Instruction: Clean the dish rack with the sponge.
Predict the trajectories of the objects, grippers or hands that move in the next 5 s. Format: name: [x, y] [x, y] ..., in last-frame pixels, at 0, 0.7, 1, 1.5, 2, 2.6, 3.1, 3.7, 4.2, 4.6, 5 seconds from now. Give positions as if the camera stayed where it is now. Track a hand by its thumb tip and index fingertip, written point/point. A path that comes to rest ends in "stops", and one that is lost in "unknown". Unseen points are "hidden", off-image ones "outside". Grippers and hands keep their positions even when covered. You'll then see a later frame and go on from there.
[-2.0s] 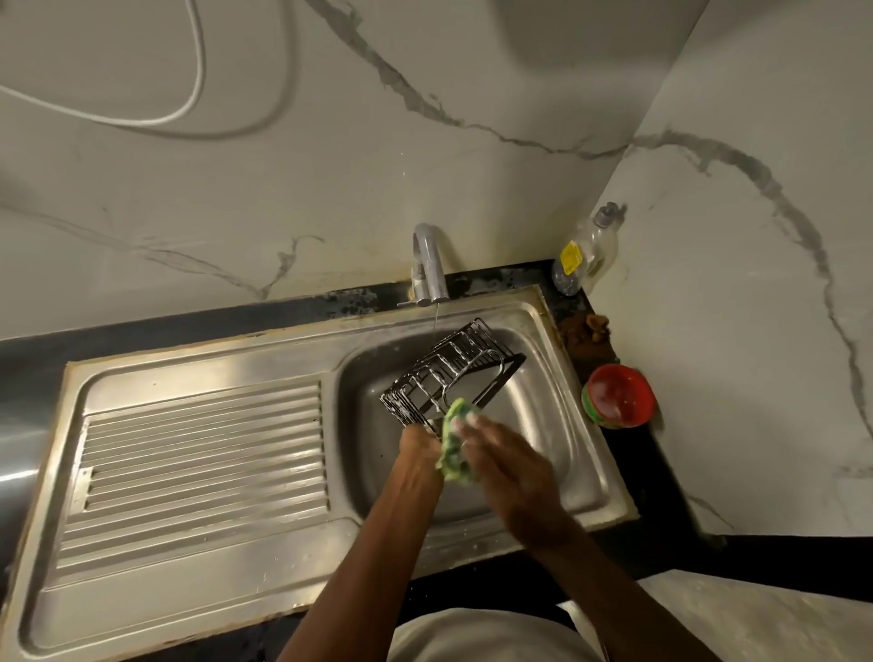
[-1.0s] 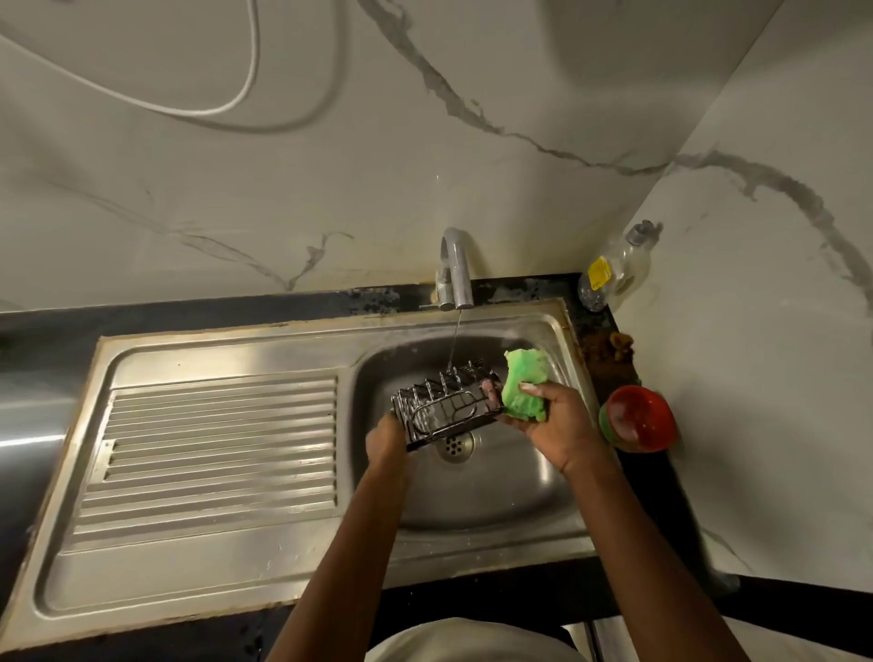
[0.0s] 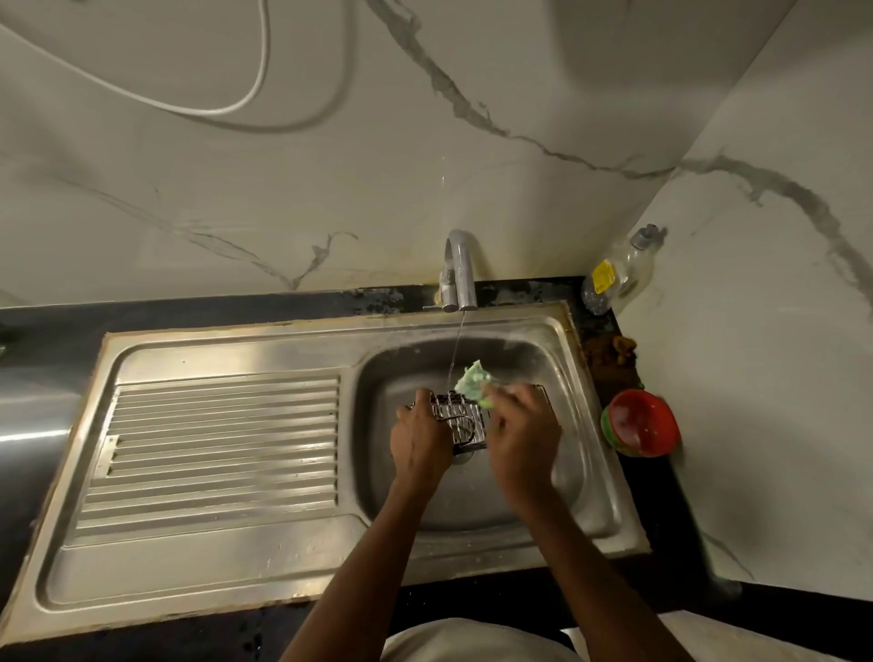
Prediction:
green sponge: [476, 384] [487, 406] [489, 418] [484, 404] [478, 398] [485, 380] [494, 383] [512, 388] [477, 392] [488, 393] [470, 392]
left hand: [435, 415]/[434, 407] [423, 410]/[431, 392] [417, 417]/[425, 395] [416, 419]/[411, 415] [417, 418]/[411, 403] [422, 420]/[425, 399] [412, 436]/[429, 402] [423, 422]/[428, 404] [415, 423]/[416, 411] [420, 430]/[424, 421] [417, 431]/[427, 416]
right hand: [500, 405]/[492, 387] [512, 406]/[489, 391] [527, 424]/[500, 402] [512, 424]/[487, 401] [505, 395]/[489, 386] [513, 411]/[494, 375] [521, 402]/[504, 375] [539, 421]/[524, 384] [502, 416]/[483, 386] [498, 423]/[480, 398] [493, 415]/[475, 385]

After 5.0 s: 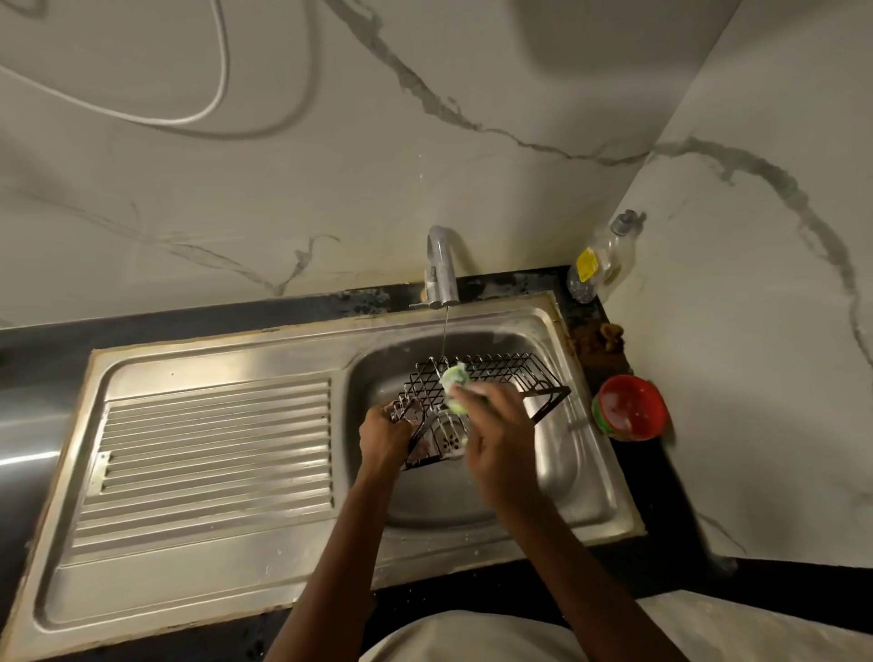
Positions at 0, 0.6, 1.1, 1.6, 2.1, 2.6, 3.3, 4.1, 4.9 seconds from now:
black wire dish rack: [469, 403] [459, 404] [460, 428] [461, 436] [469, 409] [473, 399] [477, 416] [464, 417] [463, 399]
green sponge: [456, 386] [516, 374] [513, 402] [493, 406] [522, 383] [482, 373] [522, 375] [494, 377] [465, 416]
left hand: [408, 428]/[418, 413] [397, 429]/[411, 412] [391, 434]/[408, 428] [427, 421]/[420, 429] [416, 416]/[395, 414] [426, 406]/[419, 426] [418, 412]/[413, 429] [411, 408]/[406, 428] [412, 402]/[404, 420]
right hand: [479, 407]/[460, 379] [525, 383]/[517, 360] [522, 406]/[511, 390] [502, 408]/[503, 388] [531, 377]/[532, 368] [508, 393]/[497, 376] [532, 387]/[530, 373] [527, 382]/[520, 365] [492, 415]/[469, 406]

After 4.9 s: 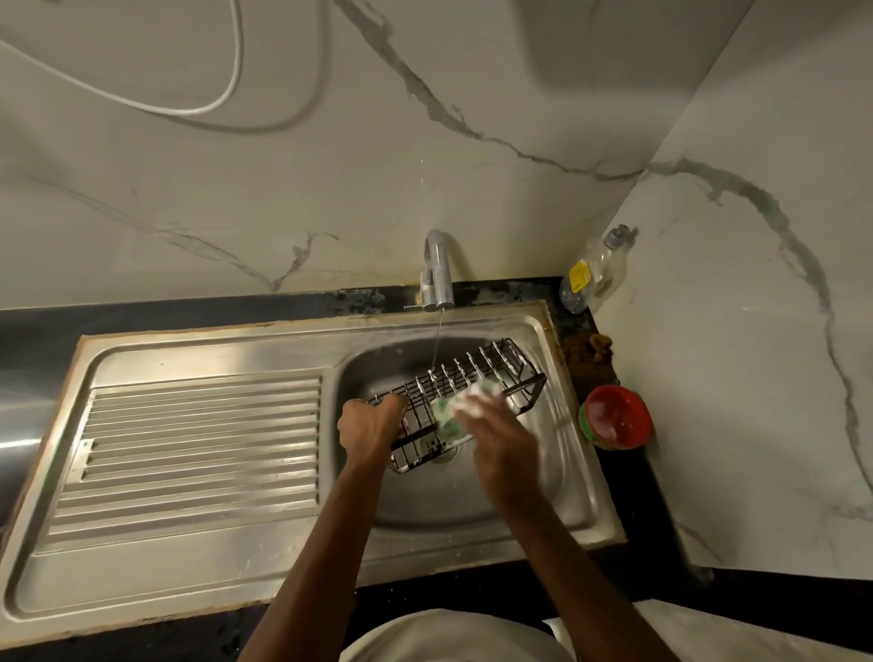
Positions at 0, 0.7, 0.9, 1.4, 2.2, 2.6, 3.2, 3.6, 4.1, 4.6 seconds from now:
black wire dish rack: [453, 400] [455, 412] [455, 409] [452, 403] [439, 409] [434, 416] [430, 419] [442, 422] [472, 403] [471, 415]
green sponge: [454, 416] [495, 398] [464, 416] [462, 407] [483, 385] [477, 400] [503, 376] [500, 364] [467, 357] [492, 367]
left hand: [402, 400]/[393, 418] [410, 405]/[396, 422] [407, 410]/[396, 425] [400, 404]/[392, 423] [389, 409]/[386, 429] [385, 415]/[384, 434] [372, 429]/[378, 430] [393, 417]/[403, 431] [452, 408]/[424, 413] [435, 426]/[440, 435]
right hand: [481, 415]/[458, 407] [516, 399]/[503, 387] [492, 417]/[466, 401] [483, 394]/[474, 392] [501, 396]/[499, 370] [480, 424]/[480, 394] [494, 386]/[507, 364] [496, 378]/[500, 360] [460, 365]/[463, 348] [498, 382]/[495, 359]

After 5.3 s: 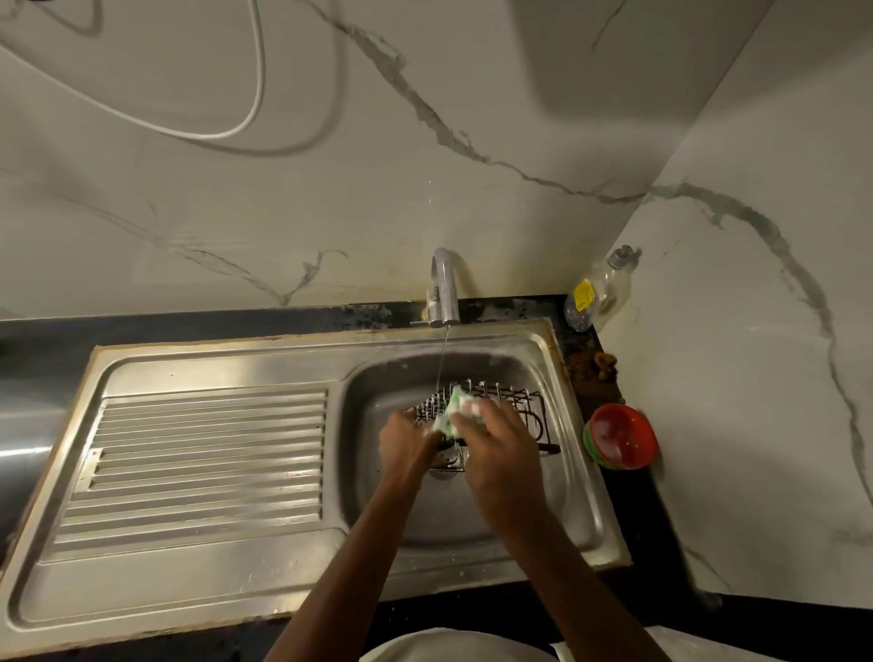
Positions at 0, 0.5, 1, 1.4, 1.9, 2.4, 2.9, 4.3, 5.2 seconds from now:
black wire dish rack: [477, 424] [470, 415] [464, 419] [472, 423] [465, 414] [459, 419] [465, 413] [432, 403] [455, 409]
green sponge: [454, 412] [495, 400] [523, 402] [522, 394] [521, 387] [449, 390] [418, 402] [495, 385] [450, 383]
left hand: [447, 418]/[439, 430] [429, 415]/[427, 437] [426, 426]/[425, 448] [427, 430]/[426, 455] [417, 422]/[419, 443] [422, 427]/[430, 429] [421, 415]/[424, 429] [396, 415]/[409, 402] [414, 422]/[423, 420]
right hand: [466, 431]/[457, 414] [524, 415]/[517, 400] [545, 415]/[542, 396] [548, 409]/[547, 392] [546, 395]/[543, 386] [473, 400]/[467, 392] [433, 419]/[427, 411] [516, 405]/[505, 385] [475, 402]/[463, 389]

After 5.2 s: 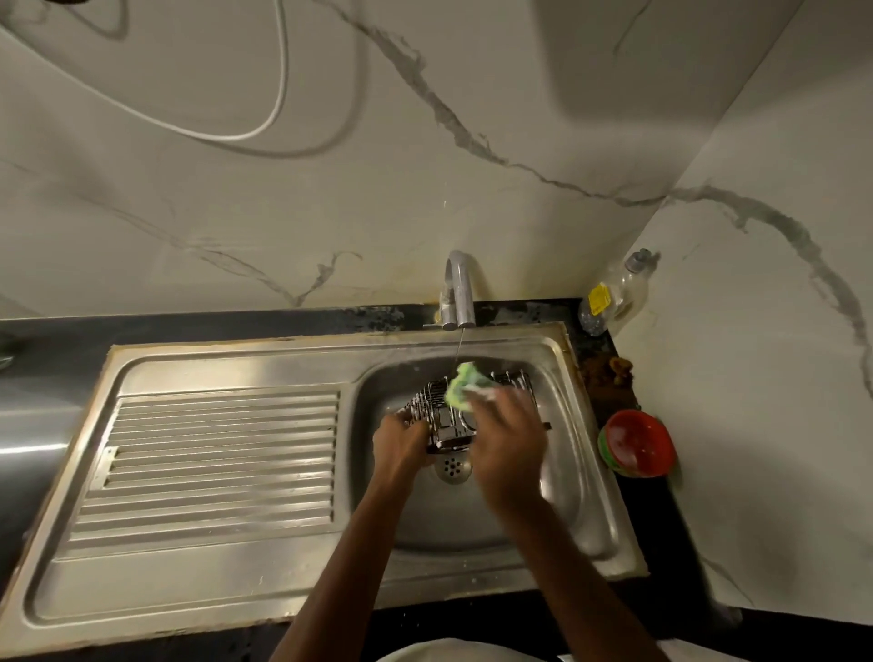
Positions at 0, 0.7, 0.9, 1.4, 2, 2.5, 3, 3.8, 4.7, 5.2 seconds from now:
black wire dish rack: [468, 412] [441, 409] [445, 401] [442, 406] [448, 450] [445, 432] [442, 431] [451, 433] stops
green sponge: [465, 386] [519, 436] [535, 385] [523, 401] [459, 426] [477, 422] [468, 433] [512, 428] [486, 426] [474, 424]
left hand: [426, 425]/[436, 423] [411, 428]/[419, 429] [413, 430]/[418, 422] [411, 427]/[421, 422] [449, 447]/[423, 411] [429, 443]/[413, 401] [426, 439]/[412, 398] [426, 444]/[411, 396] [434, 451]/[415, 391] [444, 451]/[428, 381]
right hand: [490, 406]/[478, 392] [547, 440]/[541, 419] [545, 393]/[545, 369] [534, 414]/[534, 391] [482, 437]/[469, 418] [507, 447]/[488, 425] [497, 460]/[471, 430] [540, 451]/[531, 423] [521, 448]/[508, 423] [505, 433]/[491, 418]

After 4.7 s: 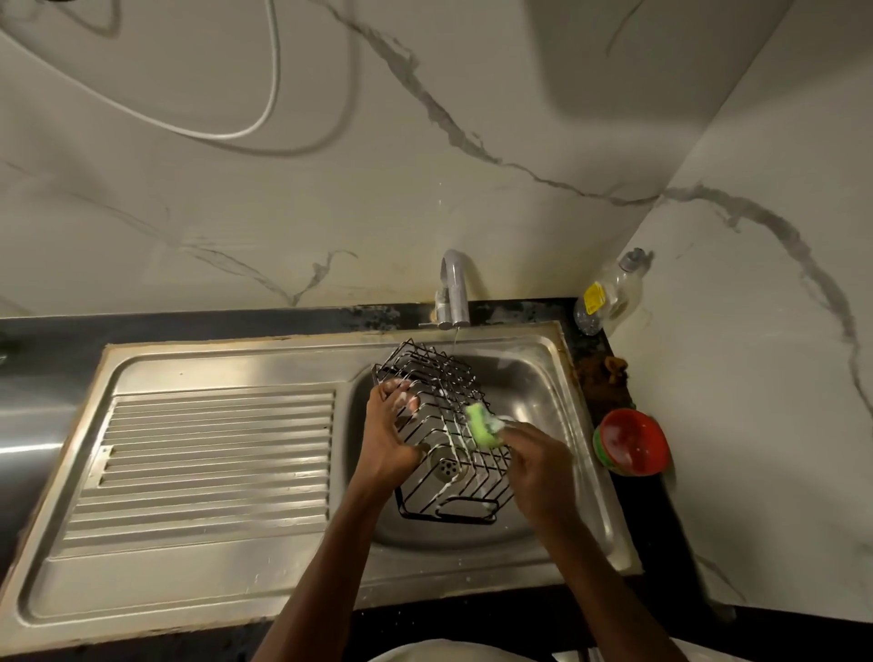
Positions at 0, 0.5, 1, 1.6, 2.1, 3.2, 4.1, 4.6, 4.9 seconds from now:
black wire dish rack: [443, 434] [445, 436] [445, 436] [442, 433] [444, 432] [441, 440] [459, 445] stops
green sponge: [482, 424] [470, 423] [437, 410] [437, 406] [446, 394] [451, 375] [481, 380] [501, 381] [471, 359]
left hand: [429, 450]/[411, 390] [439, 450]/[424, 380] [447, 449]/[438, 389] [440, 452]/[430, 392] [444, 451]/[432, 382] [440, 452]/[437, 398] [451, 459]/[456, 401] [462, 464]/[466, 416] [464, 467]/[465, 425]
right hand: [517, 447]/[504, 422] [500, 432]/[487, 417] [475, 424]/[462, 410] [481, 422]/[467, 406] [475, 408]/[463, 389] [462, 397]/[453, 374] [497, 400]/[495, 381] [519, 400]/[516, 384] [486, 379]/[485, 360]

